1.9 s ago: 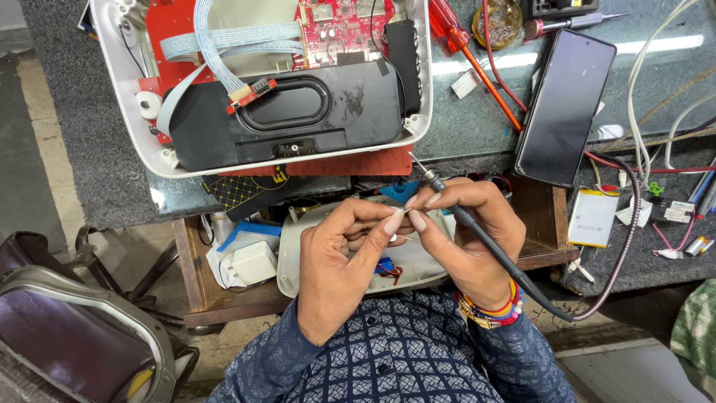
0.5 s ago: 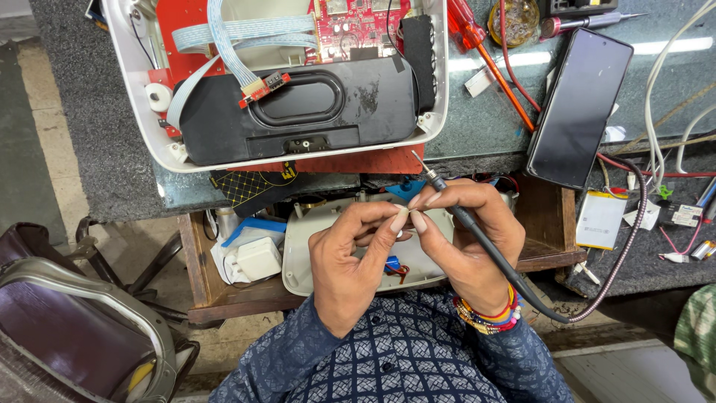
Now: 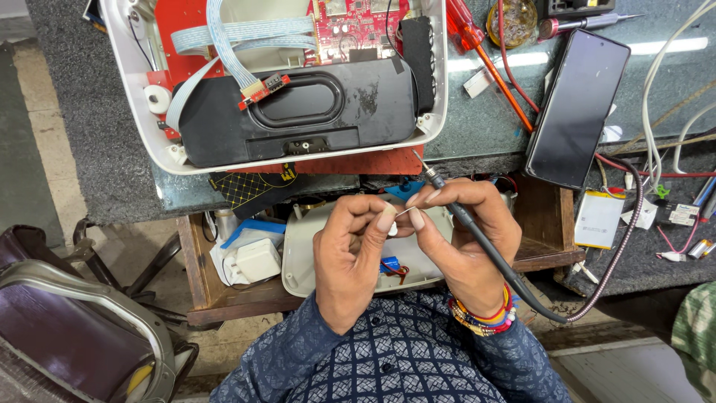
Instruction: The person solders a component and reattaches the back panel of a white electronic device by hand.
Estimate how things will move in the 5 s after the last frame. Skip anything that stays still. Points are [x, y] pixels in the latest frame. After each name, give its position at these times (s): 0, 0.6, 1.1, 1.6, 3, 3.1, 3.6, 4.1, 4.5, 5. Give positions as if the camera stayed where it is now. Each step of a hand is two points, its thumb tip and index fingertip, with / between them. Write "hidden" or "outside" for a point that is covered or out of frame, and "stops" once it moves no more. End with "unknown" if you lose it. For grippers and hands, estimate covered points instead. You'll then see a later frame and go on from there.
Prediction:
black soldering iron: [479, 233] [491, 228] [491, 232] [489, 245] [549, 76] [553, 75] [536, 162] [624, 180] [610, 173] [606, 219]
small white connector with wires: [397, 219] [407, 213] [402, 218] [418, 222] [417, 172] [416, 173] [416, 169] [447, 172] [447, 173] [441, 161]
round flux tin: [511, 22] [511, 22] [511, 22] [511, 22] [519, 26] [525, 26] [481, 127] [454, 133] stops
black smartphone: [577, 110] [577, 110] [577, 110] [577, 110] [577, 110] [577, 110] [577, 110] [577, 110] [608, 92] [677, 45]
left hand: [388, 215]/[389, 207] [399, 216]/[395, 211] [387, 209]/[390, 203] [408, 225]/[409, 216] [408, 183]/[410, 163] [406, 183]/[406, 165] [405, 179]/[408, 161] [434, 180]/[440, 164] [432, 181]/[440, 167] [425, 170]/[433, 154]
right hand: [414, 216]/[437, 197] [431, 205]/[455, 190] [431, 211]/[456, 196] [434, 224]/[458, 215] [534, 59]/[549, 30] [540, 64]/[557, 32] [485, 155]/[506, 104] [521, 185]/[628, 141] [525, 157]/[628, 130] [586, 186]/[610, 141]

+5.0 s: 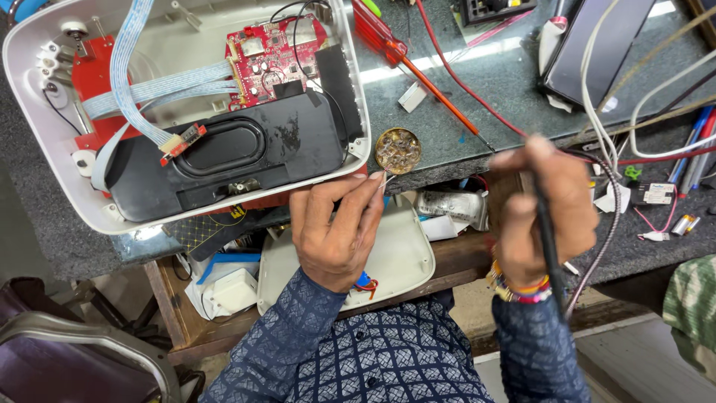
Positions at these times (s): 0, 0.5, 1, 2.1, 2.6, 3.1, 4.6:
black soldering iron: [544, 224] [477, 234] [466, 235] [467, 235] [463, 233] [488, 211] outside
small white connector with wires: [387, 180] [379, 177] [379, 179] [378, 180] [379, 180] [356, 220] [163, 225]
left hand: [376, 190]/[376, 176] [372, 188]/[370, 179] [374, 189]/[370, 180] [374, 190]/[370, 181] [374, 190]/[370, 181] [353, 232]/[344, 223] [176, 234]/[145, 235]
right hand: [521, 193]/[538, 146] [440, 207]/[450, 191] [419, 203]/[430, 191] [422, 204]/[434, 194] [418, 202]/[428, 192] [464, 193]/[456, 176] outside

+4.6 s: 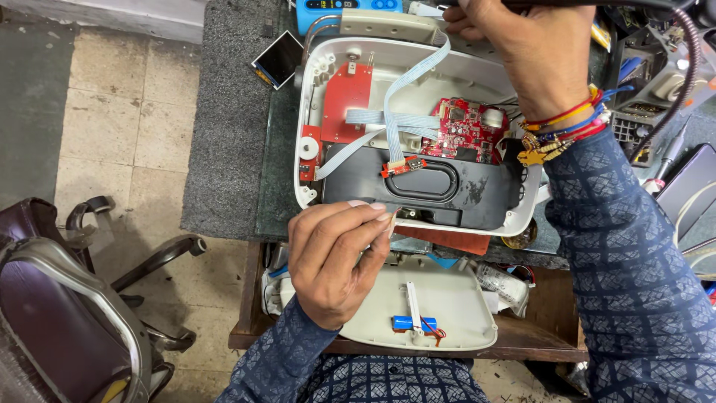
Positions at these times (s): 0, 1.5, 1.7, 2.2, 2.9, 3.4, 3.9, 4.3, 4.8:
black soldering iron: [548, 2] hidden [700, 198] [543, 324] [538, 328] [537, 326] [539, 335] [522, 332] [522, 332]
small white connector with wires: [393, 216] [400, 225] [424, 251] [467, 279] [471, 280] [470, 279] [464, 274] stops
left hand: [390, 225]/[385, 220] [394, 234]/[390, 228] [418, 264]/[413, 254] [459, 294]/[458, 285] [463, 291]/[461, 283] [463, 290]/[460, 283] stops
right hand: outside [588, 58]/[590, 49] [647, 200]/[644, 183] [525, 309]/[530, 307] [521, 316]/[525, 311] [522, 317]/[525, 311] [530, 326]/[530, 313] [504, 321]/[516, 310] [502, 320]/[512, 309]

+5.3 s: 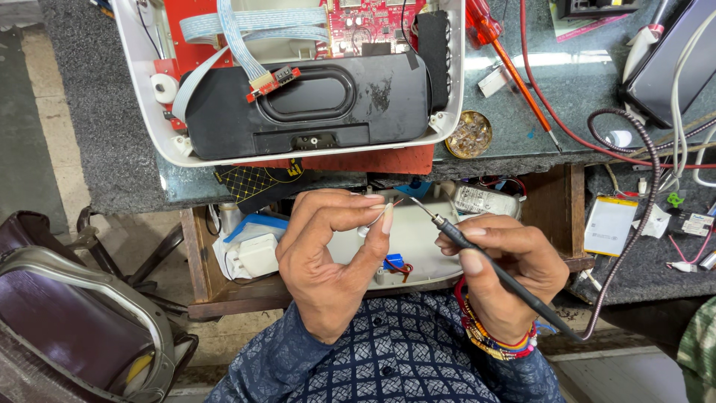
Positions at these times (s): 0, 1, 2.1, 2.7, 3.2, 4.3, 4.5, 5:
black soldering iron: [488, 262] [498, 257] [533, 233] [509, 240] [518, 233] [521, 233] [517, 232] [513, 232]
small white connector with wires: [390, 205] [396, 207] [401, 203] [441, 221] [451, 222] [446, 160] stops
left hand: [388, 222]/[375, 211] [391, 223]/[381, 212] [395, 215]/[389, 205] [431, 230]/[434, 208] [434, 237]/[449, 209] [435, 175]/[441, 157] stops
right hand: [467, 250]/[477, 238] [501, 236]/[484, 231] [526, 230]/[530, 211] [455, 220]/[473, 205] [463, 219]/[482, 207] [491, 205]/[503, 190] [485, 202]/[494, 186] [483, 201]/[490, 187]

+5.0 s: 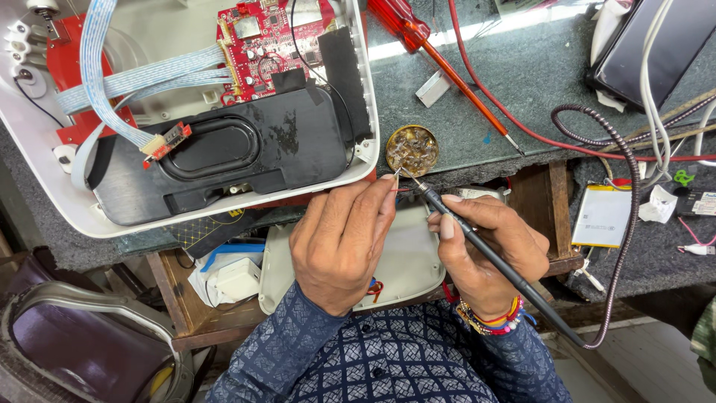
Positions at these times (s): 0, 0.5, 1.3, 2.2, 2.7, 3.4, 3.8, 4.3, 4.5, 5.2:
black soldering iron: [481, 246] [481, 246] [515, 238] [514, 241] [513, 241] [510, 243] [509, 244] [513, 242] [518, 234] outside
small white connector with wires: [397, 175] [397, 175] [394, 204] [393, 207] [392, 207] [387, 204] [385, 202] [380, 201] [372, 204] [347, 239]
left hand: [391, 193]/[386, 177] [390, 194]/[387, 177] [385, 217]/[377, 202] [384, 221]/[376, 206] [383, 221]/[375, 206] [379, 217]/[369, 211] [379, 214]/[372, 213] [376, 215]/[373, 212] [370, 217]/[373, 214] [356, 248]/[353, 223]
right hand: [447, 212]/[454, 196] [452, 214]/[459, 198] [514, 219]/[497, 222] [511, 223]/[496, 225] [512, 223]/[495, 225] [510, 227]/[492, 226] [509, 229]/[490, 226] [516, 229]/[498, 223] [523, 229]/[505, 211] outside

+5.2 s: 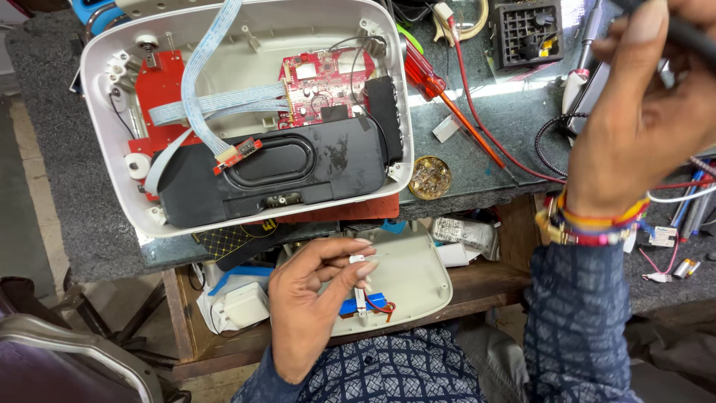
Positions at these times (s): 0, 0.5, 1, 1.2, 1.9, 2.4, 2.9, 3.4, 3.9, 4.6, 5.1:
small white connector with wires: [357, 259] [311, 276] [334, 307] [362, 331] [482, 262] hidden hidden hidden hidden hidden outside
white back panel with blue battery: [364, 282] [364, 282] [364, 282] [364, 282] [363, 278] [368, 277] [374, 217] [355, 168] [317, 122] [332, 39] outside
left hand: [366, 267]/[362, 244] [313, 282]/[317, 267] [331, 311]/[328, 300] [356, 327]/[355, 316] [339, 343]/[329, 327] [309, 320]/[306, 307] [250, 265]/[261, 253] [186, 185]/[209, 169] outside [265, 264]/[39, 216] outside
right hand: [640, 36]/[630, 30] [610, 23]/[613, 28] [409, 314]/[407, 273] [364, 355]/[359, 323] [491, 280]/[486, 260] [507, 274]/[508, 254] [532, 243]/[530, 223] [507, 196]/[487, 184] [535, 127]/[499, 120] [557, 50]/[514, 24] outside

